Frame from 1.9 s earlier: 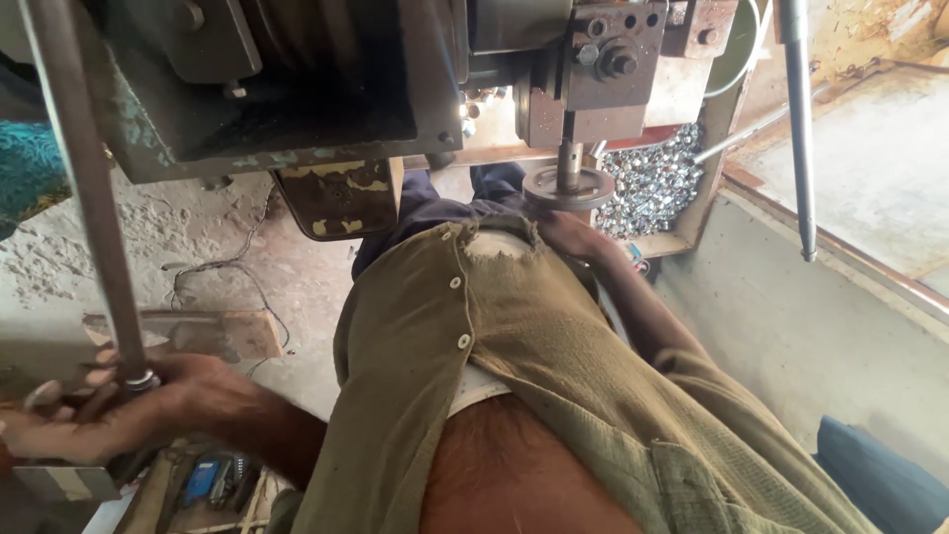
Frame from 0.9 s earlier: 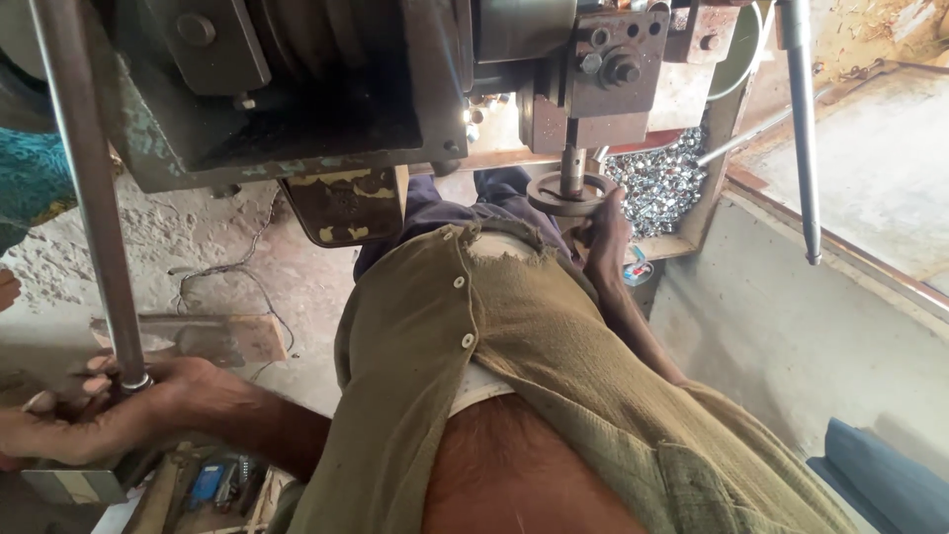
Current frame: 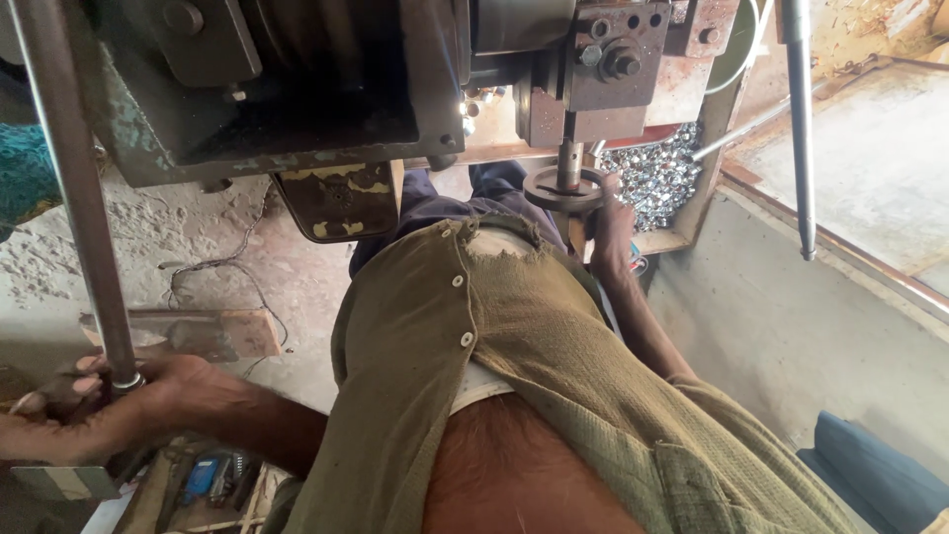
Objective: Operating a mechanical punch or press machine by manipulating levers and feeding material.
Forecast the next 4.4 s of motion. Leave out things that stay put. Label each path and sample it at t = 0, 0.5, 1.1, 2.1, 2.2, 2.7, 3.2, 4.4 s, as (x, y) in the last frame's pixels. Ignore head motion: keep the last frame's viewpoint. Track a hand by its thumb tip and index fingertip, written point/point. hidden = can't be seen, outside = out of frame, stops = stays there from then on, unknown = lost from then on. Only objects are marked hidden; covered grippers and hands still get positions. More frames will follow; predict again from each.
long steel lever bar: (82, 193) (86, 196) (102, 188) (89, 179) (92, 182) (93, 189) stops
left hand: (63, 391)/(53, 385) (30, 435)/(46, 392) (98, 354)/(24, 419) (49, 441)/(48, 384) (52, 440)/(70, 383) (24, 445)/(73, 401) (78, 388)/(35, 380) (82, 312)/(41, 336)
right hand: (618, 179)/(576, 202) (573, 218)/(561, 224) (518, 212)/(512, 201) (625, 193)/(582, 212) (642, 186)/(598, 213) (653, 183)/(603, 209) (541, 204)/(544, 195) (568, 219)/(559, 207)

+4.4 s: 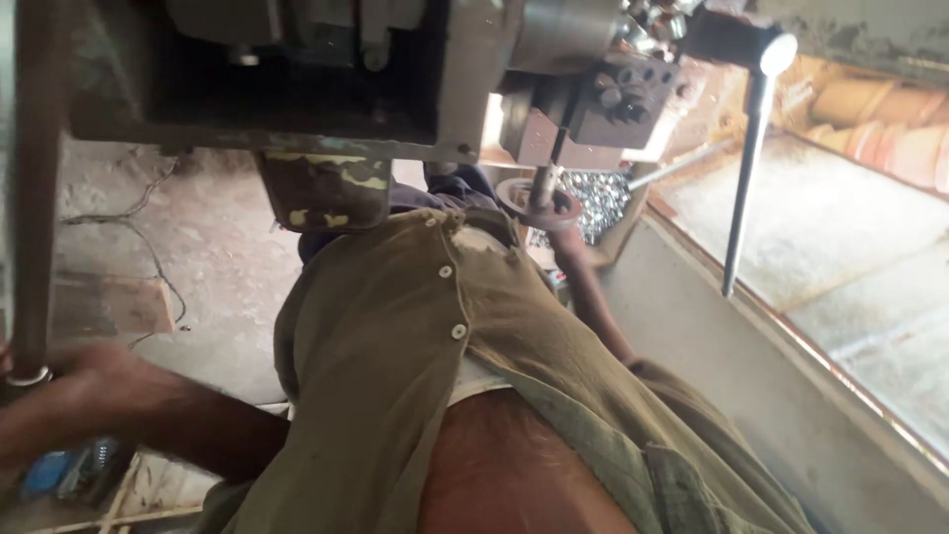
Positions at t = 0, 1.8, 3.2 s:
long steel lever bar: (36, 185) (137, 180) (220, 104)
round metal handwheel: (538, 200) (573, 214) (556, 211)
left hand: (27, 324)/outside (95, 300)/(50, 348) (167, 93)/(186, 113)
right hand: (545, 220)/(536, 207) (572, 225)/(566, 221) (592, 275)/(585, 262)

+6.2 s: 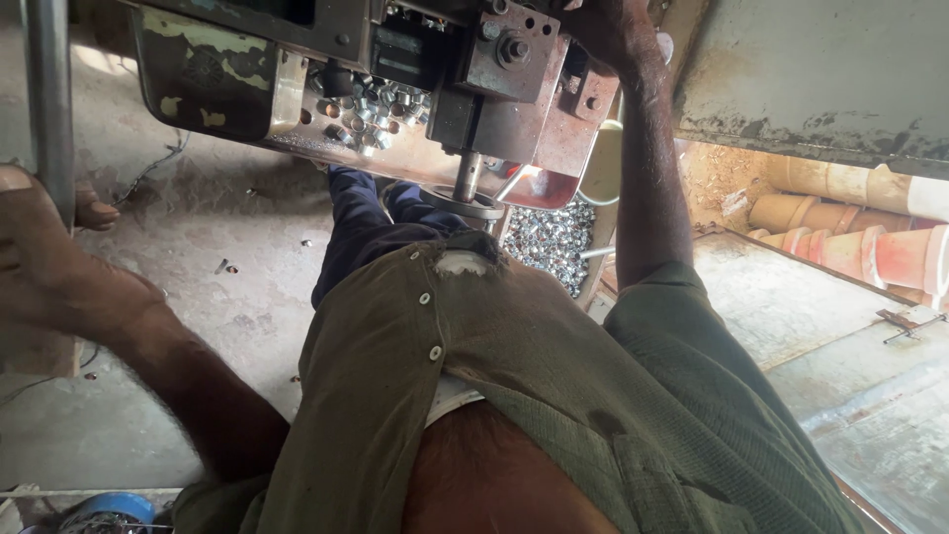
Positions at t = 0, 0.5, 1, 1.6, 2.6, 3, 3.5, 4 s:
long steel lever bar: (50, 104) (47, 99) (45, 100) (58, 100) (65, 111) (67, 110) stops
left hand: (30, 205)/(83, 197) (35, 206)/(82, 201) (30, 209)/(64, 215) (34, 212)/(82, 214) (30, 214)/(72, 222) (30, 213)/(74, 218) (31, 216)/(65, 216) (41, 226)/(77, 218)

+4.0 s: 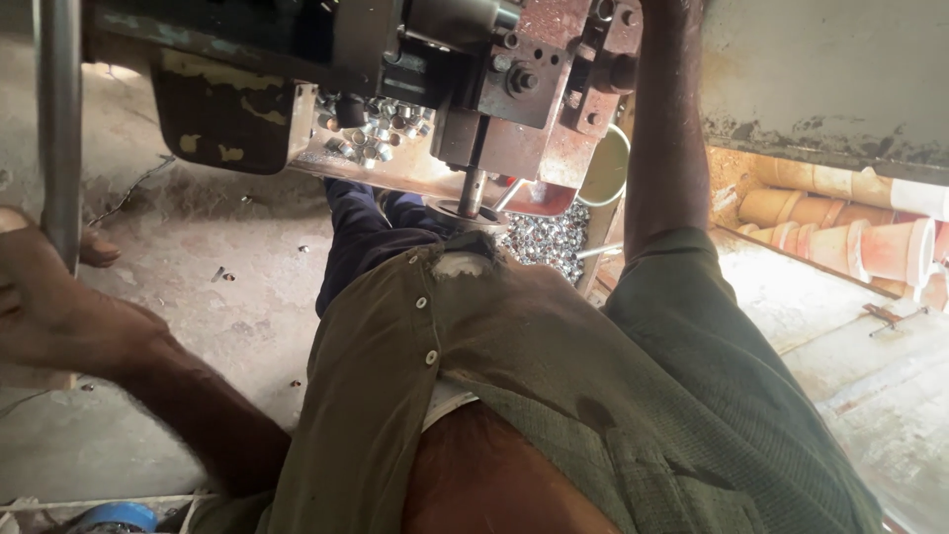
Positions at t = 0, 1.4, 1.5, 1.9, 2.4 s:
long steel lever bar: (59, 126) (28, 211) (26, 215) (44, 167) (62, 156)
right hand: (604, 20)/outside (599, 130)/(593, 101) (573, 156)/(577, 123) (387, 158)/(370, 125) (405, 117)/(409, 91)

